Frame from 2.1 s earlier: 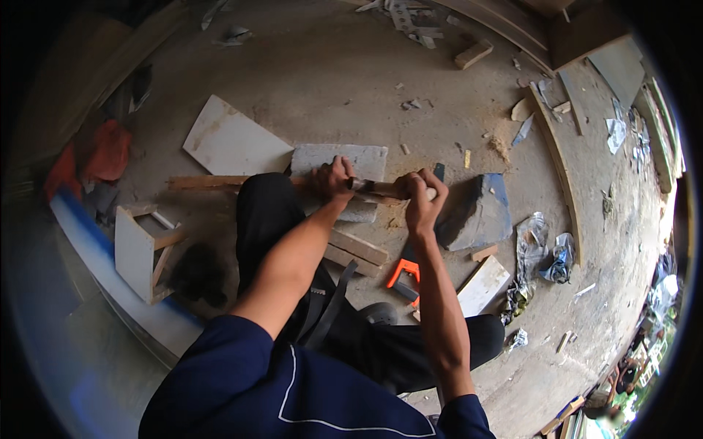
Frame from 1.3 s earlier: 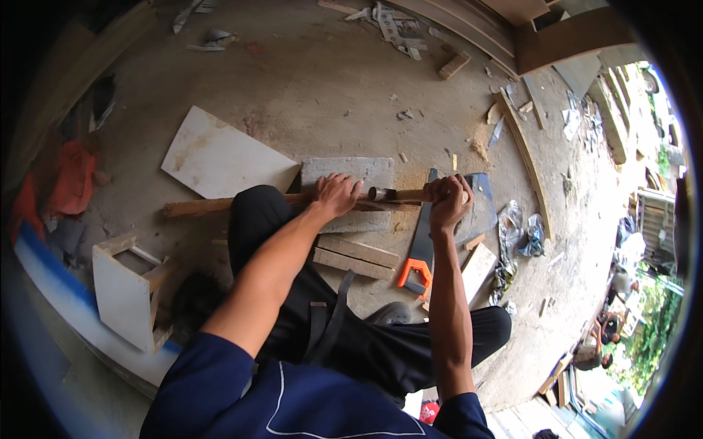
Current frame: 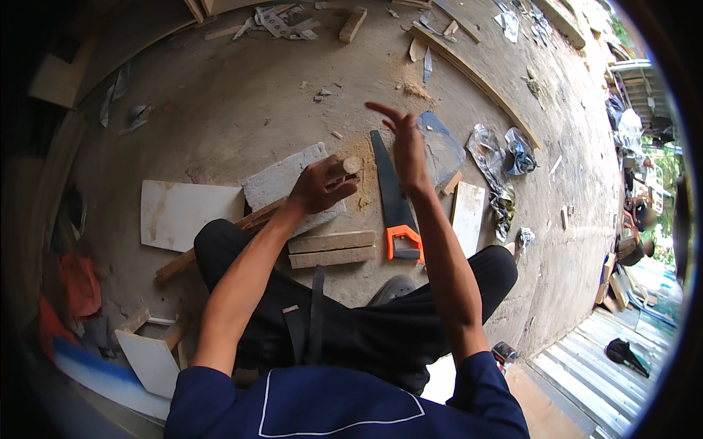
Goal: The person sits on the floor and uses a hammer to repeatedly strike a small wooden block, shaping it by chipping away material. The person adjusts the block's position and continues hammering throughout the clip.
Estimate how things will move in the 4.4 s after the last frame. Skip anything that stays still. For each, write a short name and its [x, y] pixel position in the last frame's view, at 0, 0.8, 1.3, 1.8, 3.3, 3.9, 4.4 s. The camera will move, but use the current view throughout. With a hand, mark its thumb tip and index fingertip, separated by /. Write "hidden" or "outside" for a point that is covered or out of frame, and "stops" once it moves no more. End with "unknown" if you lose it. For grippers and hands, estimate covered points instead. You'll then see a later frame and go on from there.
claw hammer with wooden handle: [343, 170] [326, 172] [302, 168] [294, 171] [350, 152] [326, 146] [310, 126]
long rough wooden plank: [261, 216] [261, 216] [261, 216] [261, 216] [298, 203] [298, 195] [287, 191]
left hand: [357, 176]/[349, 168] [333, 171]/[329, 170] [324, 163]/[322, 168] [310, 168]/[306, 174] [311, 203]/[289, 190] [321, 181]/[305, 163] [316, 184]/[303, 169]
right hand: [410, 117]/[372, 105] [400, 81]/[380, 72] [355, 103]/[337, 104] [302, 96]/[288, 99] [352, 131]/[355, 140] [320, 114]/[329, 126] [296, 109]/[310, 119]

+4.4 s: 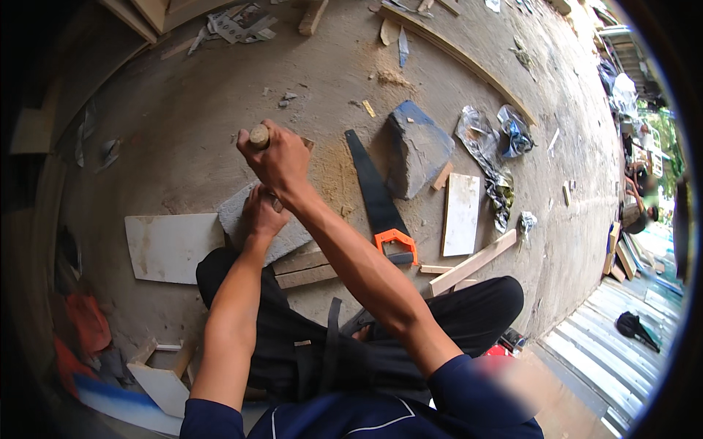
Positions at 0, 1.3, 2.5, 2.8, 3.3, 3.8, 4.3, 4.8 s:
claw hammer with wooden handle: [264, 148] [293, 176] [308, 192] [295, 193] [293, 189] [279, 193] [279, 197] [282, 213]
long rough wooden plank: [258, 214] [267, 229] [267, 241] [261, 235] [267, 229] [260, 231] [261, 239] [264, 238]
left hand: [290, 198]/[274, 184] [300, 195]/[289, 182] [295, 201]/[283, 186] [297, 195]/[283, 178] [294, 197]/[283, 183] [290, 203]/[280, 196] [289, 204]/[280, 193] [285, 235]/[259, 218]
right hand: [243, 134]/[263, 139] [286, 187]/[287, 168] [226, 144]/[209, 158] [241, 109]/[223, 124] [227, 178]/[212, 182] [222, 157]/[209, 171] [208, 185]/[218, 201] [251, 207]/[269, 210]

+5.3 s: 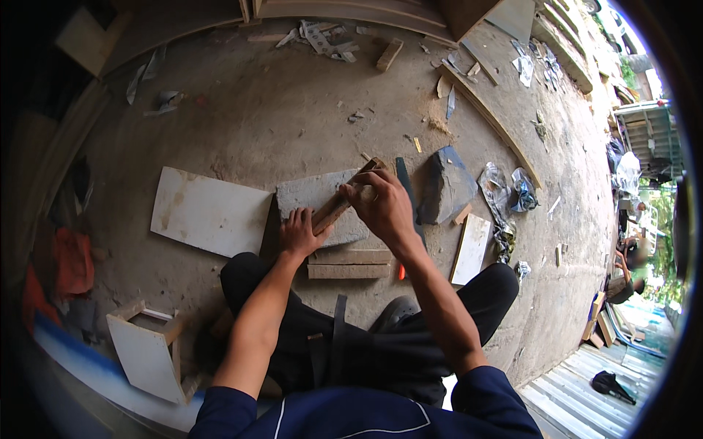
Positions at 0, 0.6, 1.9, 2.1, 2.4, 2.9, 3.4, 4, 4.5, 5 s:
claw hammer with wooden handle: [360, 192] [361, 187] [347, 193] [342, 208] [344, 191] [320, 190] [313, 215] [322, 232] [385, 205] [355, 204]
long rough wooden plank: [314, 226] [317, 224] [316, 220] [314, 222] [313, 221] [300, 223] [305, 224] [302, 224] [290, 229] [274, 244]
left hand: [329, 227]/[311, 211] [339, 224]/[320, 197] [340, 208]/[335, 188] [341, 210]/[336, 190] [340, 207]/[335, 187] [323, 204]/[317, 194] [326, 213]/[316, 207] [329, 214]/[323, 203] [284, 218]/[269, 215] [236, 274]/[226, 278]
right hand: [346, 188]/[362, 184] [362, 168]/[373, 155] [362, 111]/[336, 120] [361, 118]/[339, 122] [381, 102]/[355, 115] [329, 127]/[308, 129] [252, 242]/[244, 219] [323, 257]/[317, 230] [384, 216]/[385, 201] [351, 205]/[342, 185]

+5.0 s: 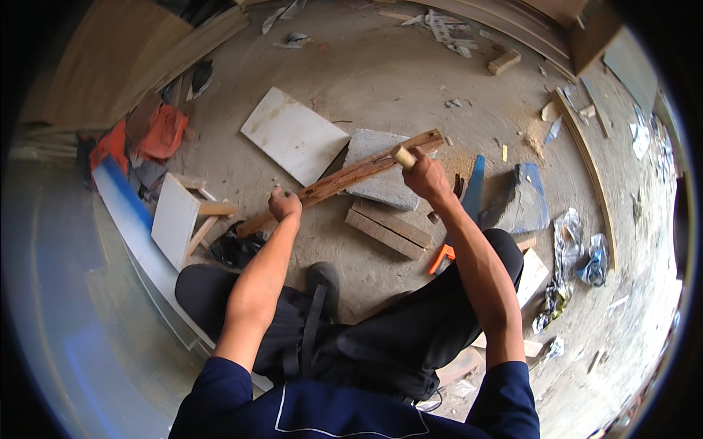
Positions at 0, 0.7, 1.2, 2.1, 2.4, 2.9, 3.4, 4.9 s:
claw hammer with wooden handle: [415, 170] [398, 181] [411, 165] [404, 171] [387, 182] [373, 200] [431, 173] [441, 208]
long rough wooden plank: [335, 183] [336, 185] [320, 175] [274, 110] [271, 97] [286, 119] [350, 129] [366, 162]
left hand: [289, 189]/[280, 190] [296, 192]/[307, 201] [293, 179]/[292, 177] [226, 116]/[252, 95] [226, 108]/[255, 89] [258, 107]/[269, 96] [350, 119]/[342, 120] [349, 181]/[339, 172]
right hand: [410, 168]/[411, 148] [399, 184]/[396, 151] [408, 169]/[411, 141] [380, 183]/[396, 164] [362, 196]/[375, 176] [346, 220]/[358, 198] [408, 171]/[432, 166] [436, 214]/[436, 215]

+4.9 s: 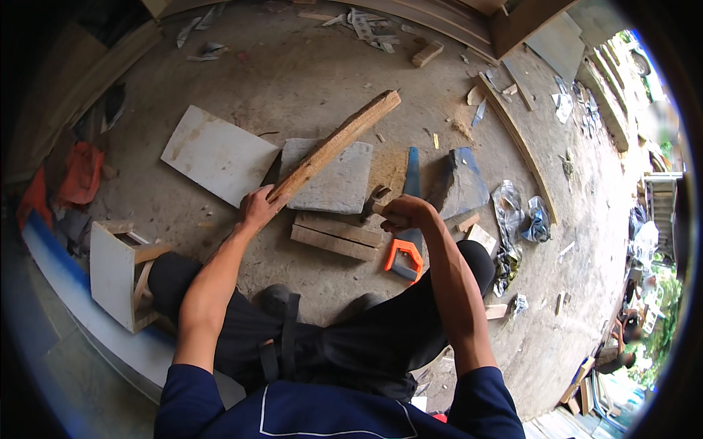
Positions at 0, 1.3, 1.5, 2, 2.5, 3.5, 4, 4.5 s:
claw hammer with wooden handle: [384, 206] [339, 180] [347, 171] [353, 156] [336, 153] [289, 163] [312, 159] [407, 124]
long rough wooden plank: [302, 173] [301, 188] [301, 189] [304, 184] [298, 187] [326, 170] [320, 182] [320, 179]
left hand: [288, 196]/[274, 188] [298, 193]/[278, 210] [299, 192]/[279, 210] [297, 187]/[276, 195] [302, 186]/[283, 194] [292, 177]/[281, 189] [286, 180]/[280, 195] [283, 179]/[278, 191]
right hand: [381, 213]/[381, 213] [334, 194]/[343, 198] [341, 189]/[351, 194] [367, 163]/[368, 158] [346, 165]/[349, 154] [273, 183]/[281, 177] [296, 189]/[309, 179] [441, 92]/[451, 106]

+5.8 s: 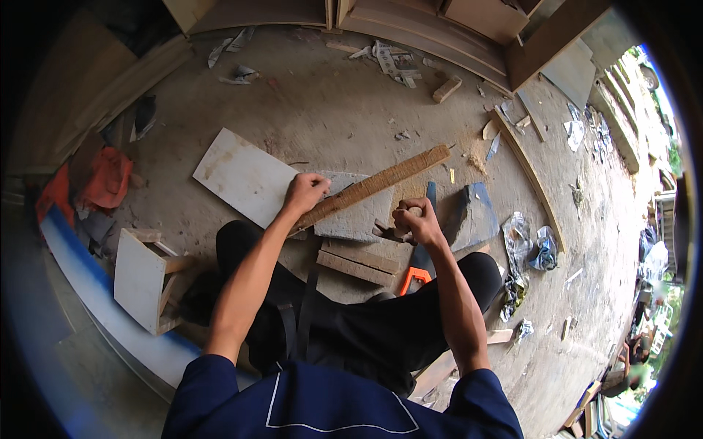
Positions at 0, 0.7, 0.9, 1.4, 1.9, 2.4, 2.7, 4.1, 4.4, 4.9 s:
claw hammer with wooden handle: [400, 225] [400, 218] [405, 216] [383, 225] [335, 194] [330, 210] [333, 203] [405, 203] [383, 212] [393, 214]
long rough wooden plank: [346, 198] [338, 203] [335, 201] [336, 204] [334, 208] [352, 203] [353, 202] [341, 200] stops
left hand: [331, 181]/[328, 188] [320, 223]/[305, 206] [316, 224]/[305, 204] [321, 222]/[310, 198] [320, 214]/[316, 205] [299, 208]/[297, 222] [303, 208]/[298, 222] [301, 191]/[302, 192] [346, 210]/[350, 205] [345, 222]/[346, 217]
right hand: [397, 213]/[406, 224] [396, 206]/[402, 215] [401, 205]/[409, 216] [365, 228]/[378, 228] [304, 200]/[319, 203] [281, 241]/[295, 237] [299, 226]/[298, 222] [462, 167]/[453, 189] [442, 172]/[432, 194] [432, 165]/[426, 190]

